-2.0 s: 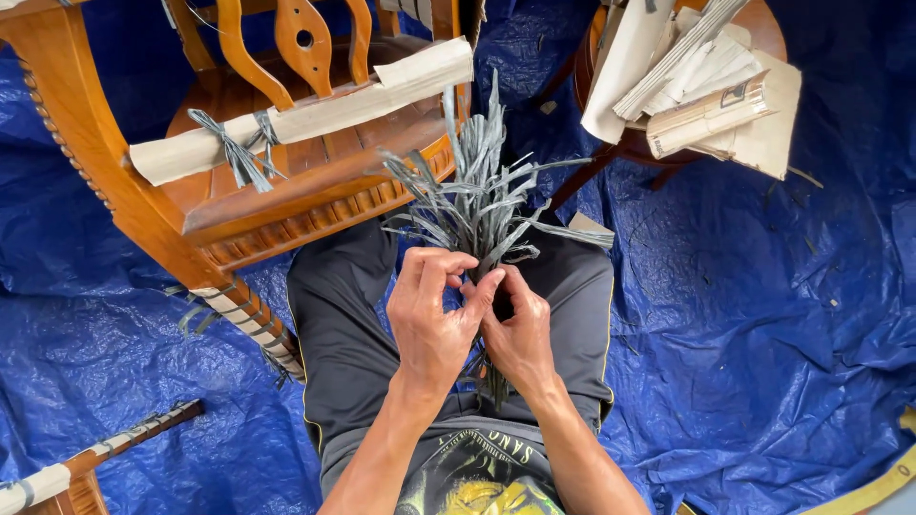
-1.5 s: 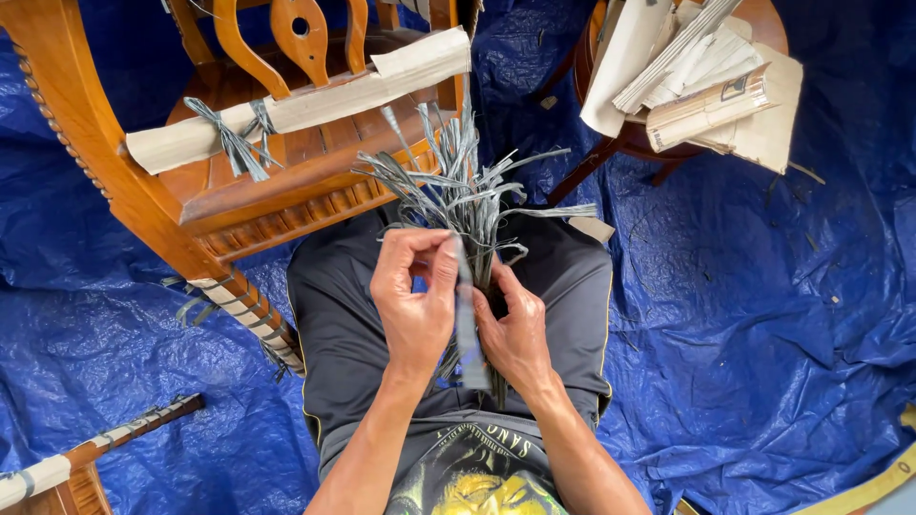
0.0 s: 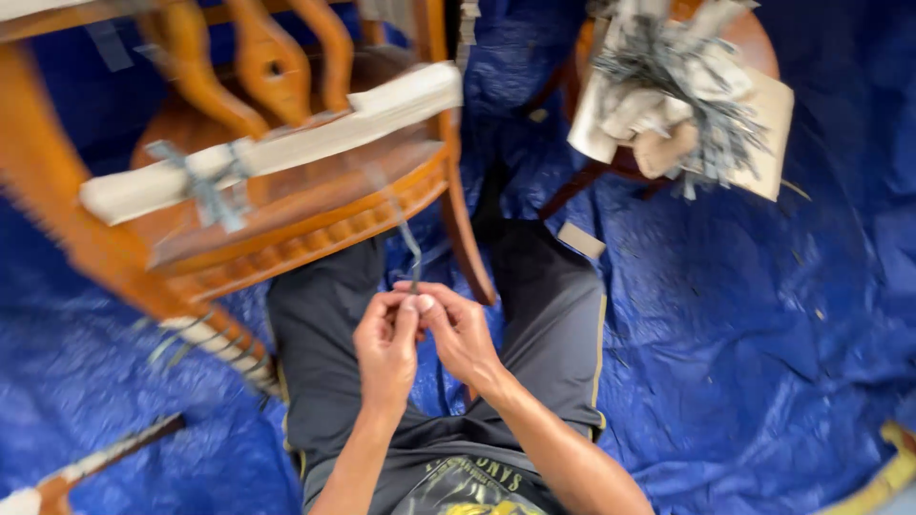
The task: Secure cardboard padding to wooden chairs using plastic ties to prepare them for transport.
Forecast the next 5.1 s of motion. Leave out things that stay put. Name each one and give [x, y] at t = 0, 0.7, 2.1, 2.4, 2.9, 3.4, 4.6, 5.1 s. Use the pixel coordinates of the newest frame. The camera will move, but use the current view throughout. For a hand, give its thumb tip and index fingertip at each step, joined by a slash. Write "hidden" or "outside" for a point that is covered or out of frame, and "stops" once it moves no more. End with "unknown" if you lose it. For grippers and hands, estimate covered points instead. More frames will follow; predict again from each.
gray plastic tie: [414, 257] [285, 282] [232, 213] [192, 182] [173, 169] hidden [123, 193] [143, 184]
left hand: [411, 302]/[417, 300] [119, 193]/[111, 162] [161, 135]/[159, 124] [133, 132]/[129, 136] [140, 167]/[128, 162] [144, 150]/[136, 134] [133, 199]/[125, 175] [122, 189]/[116, 165]
right hand: [420, 298]/[405, 294] [278, 263]/[271, 262] [201, 177]/[209, 174] [201, 202]/[195, 205] [145, 55]/[158, 87] [222, 162]/[215, 170] [131, 222]/[149, 229] [158, 165]/[124, 153]

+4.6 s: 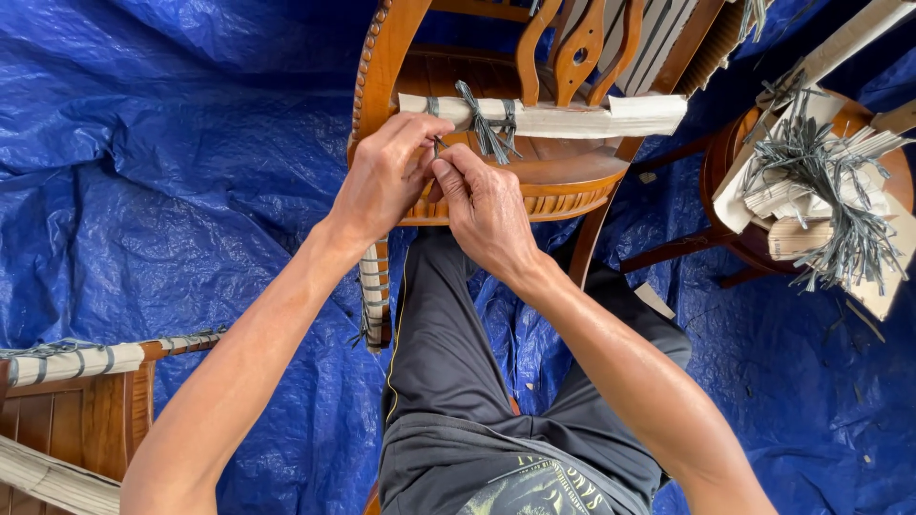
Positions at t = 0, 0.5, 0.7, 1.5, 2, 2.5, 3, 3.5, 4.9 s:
gray plastic tie: [435, 136] [441, 132] [433, 115] [429, 97] [432, 111] [430, 115] [436, 124] [433, 112] [442, 107]
left hand: [431, 142]/[446, 122] [424, 131]/[442, 112] [422, 125]/[436, 96] [411, 78]/[416, 68] [432, 119]/[427, 97] [427, 112]/[438, 106] [435, 114]/[441, 121] [427, 105]/[426, 118] [439, 105]/[423, 93]
right hand: [438, 162]/[436, 172] [452, 120]/[436, 102] [445, 110]/[438, 98] [432, 101]/[434, 114] [440, 120]/[444, 120] [460, 119]/[441, 101] [445, 112]/[446, 94] [453, 102]/[453, 89] [450, 72]/[451, 67]

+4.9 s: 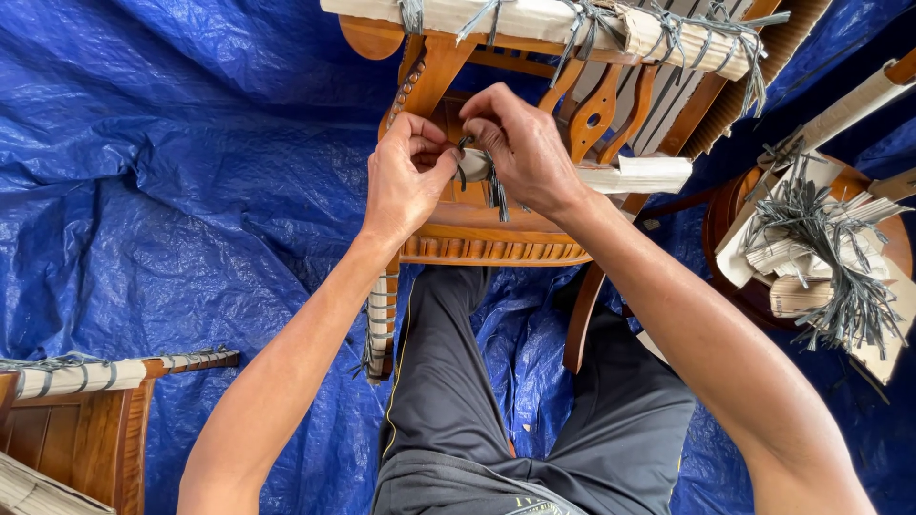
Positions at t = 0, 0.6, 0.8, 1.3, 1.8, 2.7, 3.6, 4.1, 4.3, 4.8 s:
left hand: [458, 152]/[443, 140] [453, 146]/[437, 132] [452, 161]/[445, 150] [442, 187]/[432, 187] [451, 181]/[447, 178] [441, 179]/[435, 184] [462, 128]/[455, 125] [445, 149]/[444, 146] [442, 152]/[439, 117] [456, 151]/[439, 123]
right hand: [471, 125]/[472, 120] [460, 143]/[467, 139] [473, 119]/[481, 120] [466, 126]/[477, 132] [460, 145]/[467, 145] [454, 143]/[463, 137] [456, 151]/[456, 145] [458, 144]/[461, 155] [459, 146]/[465, 157] [463, 157]/[466, 145]

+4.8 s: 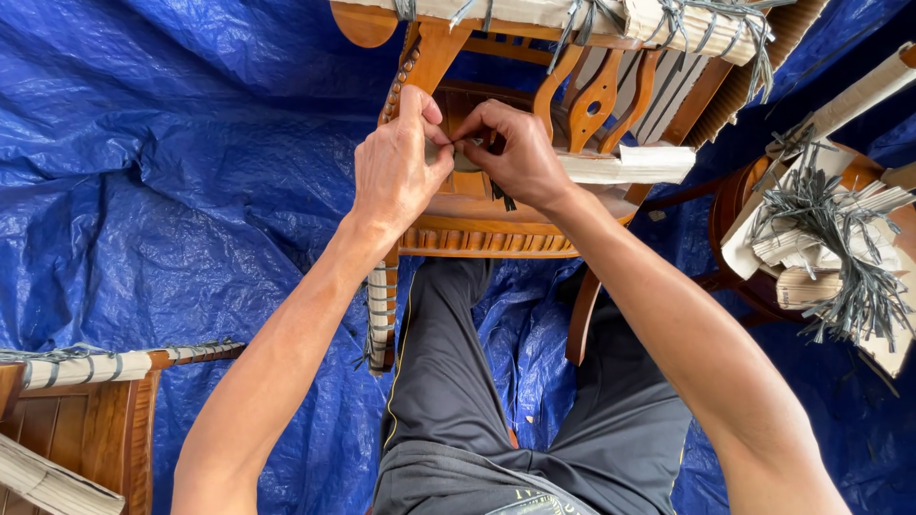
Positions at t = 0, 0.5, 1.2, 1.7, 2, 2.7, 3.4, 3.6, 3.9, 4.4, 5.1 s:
bundle of gray plastic ties: [836, 240] [836, 240] [836, 240] [836, 240] [836, 240] [836, 240] [836, 240] [836, 240] [836, 240] [831, 264] [802, 349]
left hand: [451, 143]/[432, 116] [440, 132]/[440, 107] [445, 137]/[441, 102] [429, 135]/[440, 116] [428, 138]/[438, 125] [445, 144]/[444, 142] [472, 350]/[475, 329] [471, 335]/[472, 314] [466, 328]/[468, 310] [455, 330]/[456, 316] [782, 345]/[798, 327]
right hand: [458, 150]/[461, 137] [463, 154]/[466, 141] [462, 149]/[470, 138] [463, 132]/[474, 126] [465, 112]/[475, 115] [485, 102]/[484, 109] [677, 383]/[677, 379] [680, 405]/[680, 400] [739, 353]/[739, 351] [827, 265]/[865, 259] [822, 351]/[830, 356]

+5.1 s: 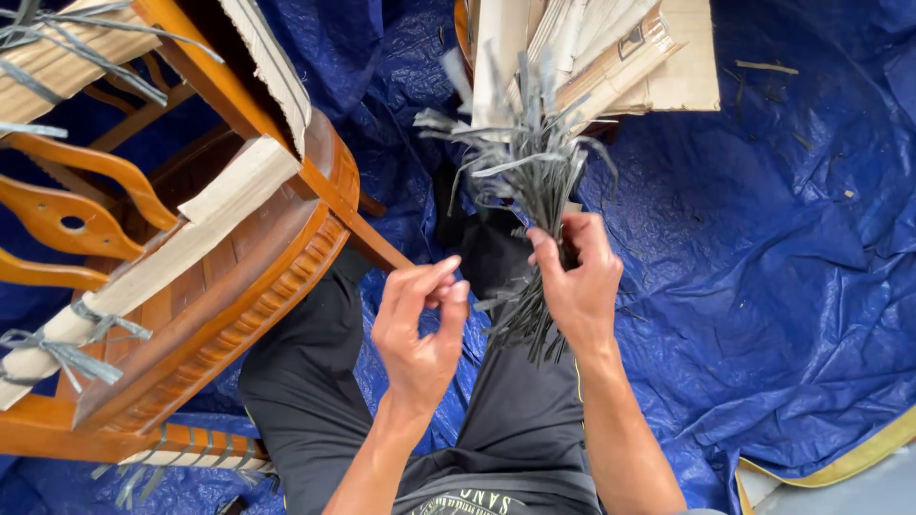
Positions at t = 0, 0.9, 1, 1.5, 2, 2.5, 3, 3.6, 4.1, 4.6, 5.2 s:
bundle of gray plastic ties: [544, 222] [504, 262] [498, 262] [563, 214] [568, 56] stops
gray plastic tie: hidden [447, 197] [414, 184] [221, 136] [250, 210] [312, 325] [357, 385] [402, 273] [363, 277] [325, 281] [326, 271]
left hand: [456, 282]/[448, 259] [433, 179]/[444, 161] [404, 163]/[415, 142] [88, 184]/[132, 153] [141, 227]/[180, 209] [185, 347]/[182, 329] [335, 386]/[320, 376] [224, 269]/[215, 249] [262, 219]/[233, 189] [265, 224]/[249, 197] [276, 213]/[235, 181]
right hand: [536, 228]/[553, 223] [503, 281]/[514, 274] [500, 281]/[508, 274] [558, 205]/[571, 212] [503, 86]/[500, 68] [341, 326]/[341, 347] [367, 355]/[376, 366] [417, 278]/[418, 287] [298, 203]/[299, 210] [290, 192]/[280, 211] [291, 188]/[287, 212]

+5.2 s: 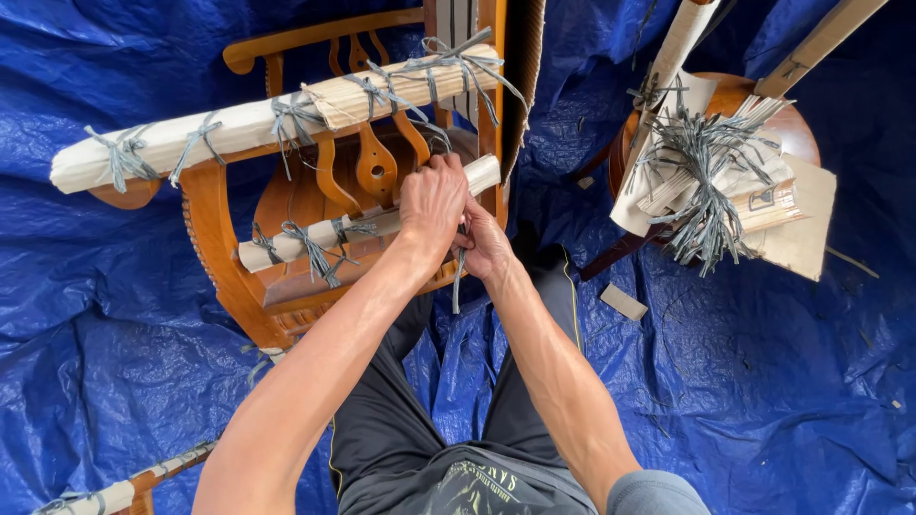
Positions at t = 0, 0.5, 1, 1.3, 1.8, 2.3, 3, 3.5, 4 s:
gray plastic tie: [459, 257] [457, 271] [461, 237] [449, 209] [455, 205] [464, 185] [473, 148] [462, 164] [455, 177]
left hand: [448, 200]/[435, 167] [445, 173]/[440, 131] [445, 185]/[442, 178] [448, 184]/[442, 172] [445, 205]/[444, 195] [442, 181]/[441, 170] [462, 161]/[464, 145] [440, 176]/[431, 173] [436, 164]/[454, 156]
right hand: [465, 187]/[455, 203] [458, 194]/[450, 209] [456, 185]/[446, 206] [452, 185]/[448, 213] [456, 185]/[447, 188] [466, 182]/[454, 168] [454, 168]/[452, 179] [448, 170]/[444, 177] [456, 182]/[459, 168]

